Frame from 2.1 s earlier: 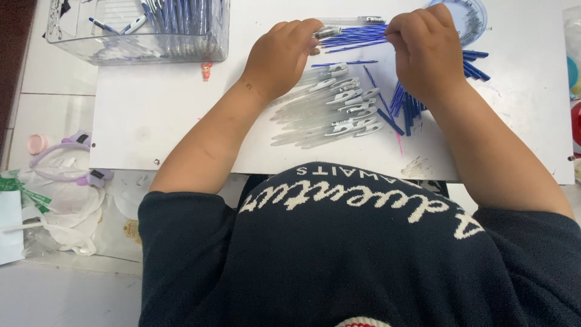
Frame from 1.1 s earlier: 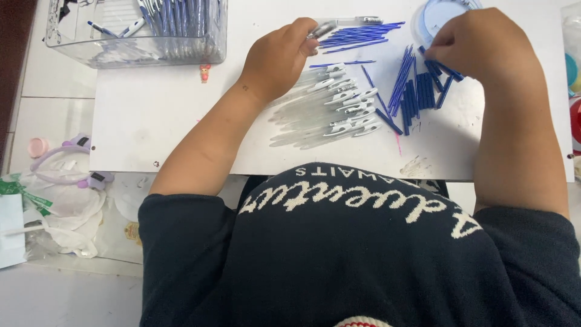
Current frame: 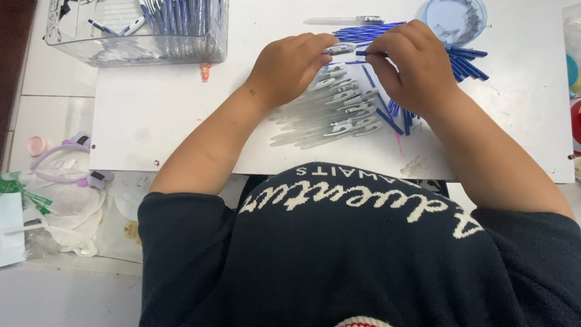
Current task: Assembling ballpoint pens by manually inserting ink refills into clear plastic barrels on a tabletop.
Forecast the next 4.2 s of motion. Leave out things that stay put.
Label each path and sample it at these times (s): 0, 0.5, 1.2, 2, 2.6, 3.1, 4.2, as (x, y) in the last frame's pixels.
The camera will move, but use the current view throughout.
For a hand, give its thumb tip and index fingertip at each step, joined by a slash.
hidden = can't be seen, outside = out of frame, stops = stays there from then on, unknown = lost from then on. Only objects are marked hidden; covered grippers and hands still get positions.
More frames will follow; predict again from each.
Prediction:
clear pen barrel with white clip: (330, 50) (337, 57) (344, 66) (346, 56) hidden hidden hidden
clear pen barrel with white clip: (315, 71) (315, 71) (315, 71) (315, 71) (315, 71) (315, 71) (325, 63)
short dark blue pen tube: (369, 54) (373, 54) (362, 66) hidden hidden hidden hidden
left hand: (328, 57)/(333, 42) (331, 63)/(336, 50) (336, 68)/(343, 60) (335, 63)/(342, 51) (298, 23)/(312, 3) (310, 42)/(315, 22) (314, 64)/(310, 70)
right hand: (375, 51)/(374, 51) (363, 58)/(369, 49) (366, 60)/(366, 79) (374, 51)/(373, 58) outside outside outside/(453, 7)

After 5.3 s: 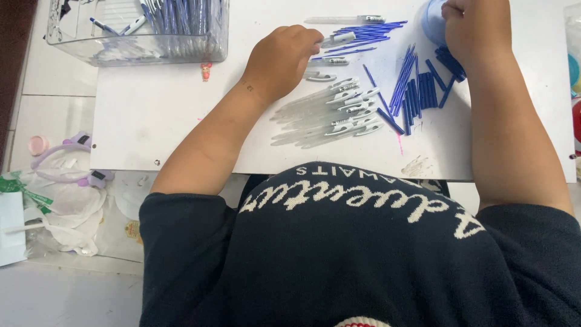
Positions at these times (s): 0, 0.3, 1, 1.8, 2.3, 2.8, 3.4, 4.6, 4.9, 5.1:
clear pen barrel with white clip: (329, 41) (330, 39) (337, 52) (324, 28) (317, 21) (333, 39) (344, 53) (322, 27) (326, 34) (326, 31)
thin blue ink refill: hidden hidden hidden hidden (381, 9) (403, 16) (394, 20) (329, 26) hidden hidden
short dark blue pen tube: hidden hidden hidden hidden hidden hidden hidden (448, 65) (440, 51) (431, 48)
left hand: (308, 49)/(319, 44) (298, 51)/(323, 40) (323, 55)/(330, 52) (310, 38)/(310, 36) (303, 33)/(307, 27) (322, 47)/(323, 42) (332, 61)/(334, 54) (313, 40)/(312, 30) (318, 45)/(316, 36) (318, 46)/(319, 32)

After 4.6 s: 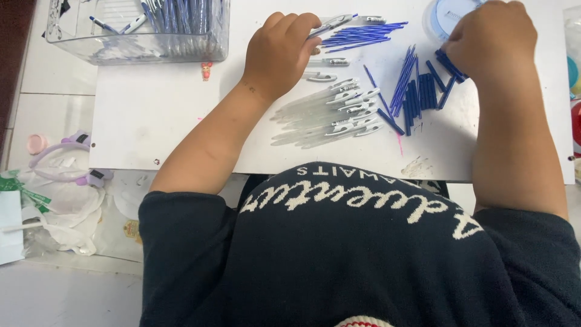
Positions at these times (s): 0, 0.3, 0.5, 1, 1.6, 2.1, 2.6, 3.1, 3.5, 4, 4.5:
clear pen barrel with white clip: (323, 27) (327, 34) (327, 31) (336, 38) (340, 42) (342, 44) (342, 43) (342, 45) (333, 19) hidden hidden
short dark blue pen tube: (448, 65) (441, 52) (432, 49) (388, 32) (376, 39) (376, 42) (380, 43) (374, 44) hidden hidden hidden
left hand: (314, 40)/(313, 30) (319, 45)/(317, 36) (319, 46)/(320, 32) (325, 47)/(329, 40) (326, 48)/(330, 41) (329, 50)/(333, 42) (329, 49)/(332, 40) (327, 50)/(331, 43) (314, 31)/(322, 20) unknown
right hand: (451, 44)/(452, 45) (451, 60)/(452, 68) (439, 54)/(444, 63) (391, 31)/(387, 27) (381, 42)/(377, 36) (378, 44)/(376, 38) (372, 55)/(374, 26) (385, 47)/(379, 54) (385, 36)/(380, 36) (435, 3)/outside (455, 13)/(465, 7)

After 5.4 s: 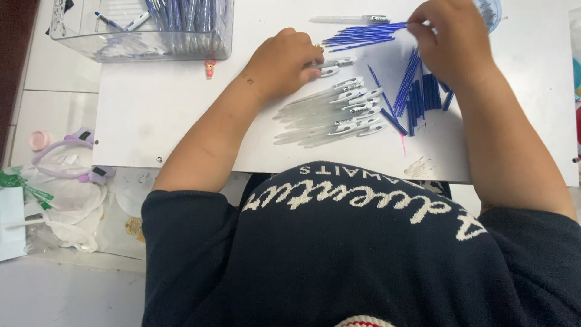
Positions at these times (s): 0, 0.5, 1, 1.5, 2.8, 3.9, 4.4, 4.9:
clear pen barrel with white clip: (327, 64) (329, 68) (336, 51) (340, 57) (322, 24) (320, 23) (325, 27) (327, 33)
thin blue ink refill: hidden hidden hidden hidden (373, 20) (343, 10) hidden hidden
short dark blue pen tube: hidden hidden hidden hidden hidden (435, 60) (435, 60) (426, 50)
left hand: (319, 72)/(318, 67) (323, 76)/(326, 67) (323, 58)/(330, 53) (329, 61)/(332, 56) (287, 46)/(311, 36) (303, 37)/(311, 35) (307, 39)/(313, 39) (311, 42)/(319, 40)
right hand: (412, 21)/(413, 25) (386, 49)/(383, 48) (381, 45)/(378, 42) (367, 57)/(366, 38) (415, 25)/(405, 27) unknown

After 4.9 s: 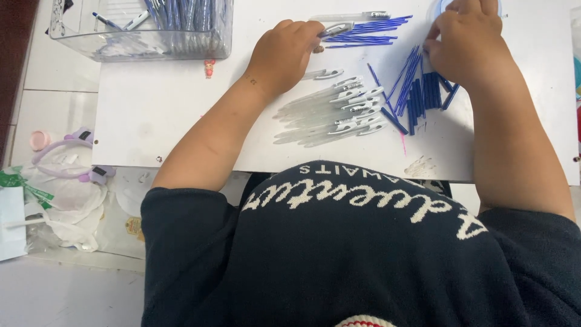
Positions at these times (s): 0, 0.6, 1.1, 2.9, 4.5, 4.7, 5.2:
clear pen barrel with white clip: (327, 32) (342, 50) (347, 41) hidden hidden hidden hidden
clear pen barrel with white clip: (312, 74) (312, 74) (312, 74) (312, 74) (332, 57) stops
short dark blue pen tube: (427, 49) (380, 49) (390, 37) hidden hidden hidden hidden
left hand: (311, 41)/(319, 39) (325, 57)/(336, 47) (322, 53)/(336, 40) (297, 25)/(288, 5) (324, 58)/(322, 56) (329, 59)/(326, 54) (330, 58)/(328, 53)
right hand: (426, 39)/(431, 42) (375, 50)/(378, 46) (385, 42)/(397, 31) (478, 4)/outside unknown

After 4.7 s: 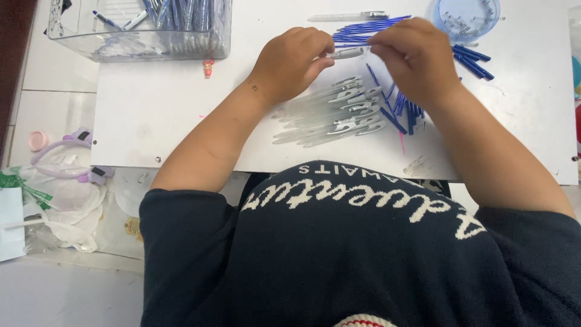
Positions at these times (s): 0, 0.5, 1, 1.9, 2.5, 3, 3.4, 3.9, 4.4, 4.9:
clear pen barrel with white clip: (338, 55) (338, 53) (330, 30) (323, 25) (320, 24) (318, 22) (321, 27) (317, 19) (324, 27) (337, 45)
thin blue ink refill: hidden hidden hidden (365, 37) (371, 20) (375, 18) (373, 21) (339, 7) (340, 21) hidden
short dark blue pen tube: (434, 59) (434, 59) (434, 59) (434, 59) (434, 59) (434, 59) (434, 59) (434, 59) (424, 41) (381, 44)
left hand: (330, 59)/(327, 54) (330, 58)/(329, 53) (322, 42)/(319, 34) (308, 35)/(314, 32) (306, 35)/(313, 29) (302, 34)/(311, 26) (301, 36)/(313, 33) (306, 31)/(308, 27) (312, 38)/(314, 32) (327, 53)/(332, 43)
right hand: (375, 43)/(372, 43) (371, 48)/(367, 45) (376, 52)/(374, 30) (402, 37)/(399, 38) (417, 27)/(412, 26) (425, 17)/(417, 23) (425, 18)/(416, 24) (438, 12)/(440, 9) (425, 39)/(429, 37) (383, 45)/(383, 42)

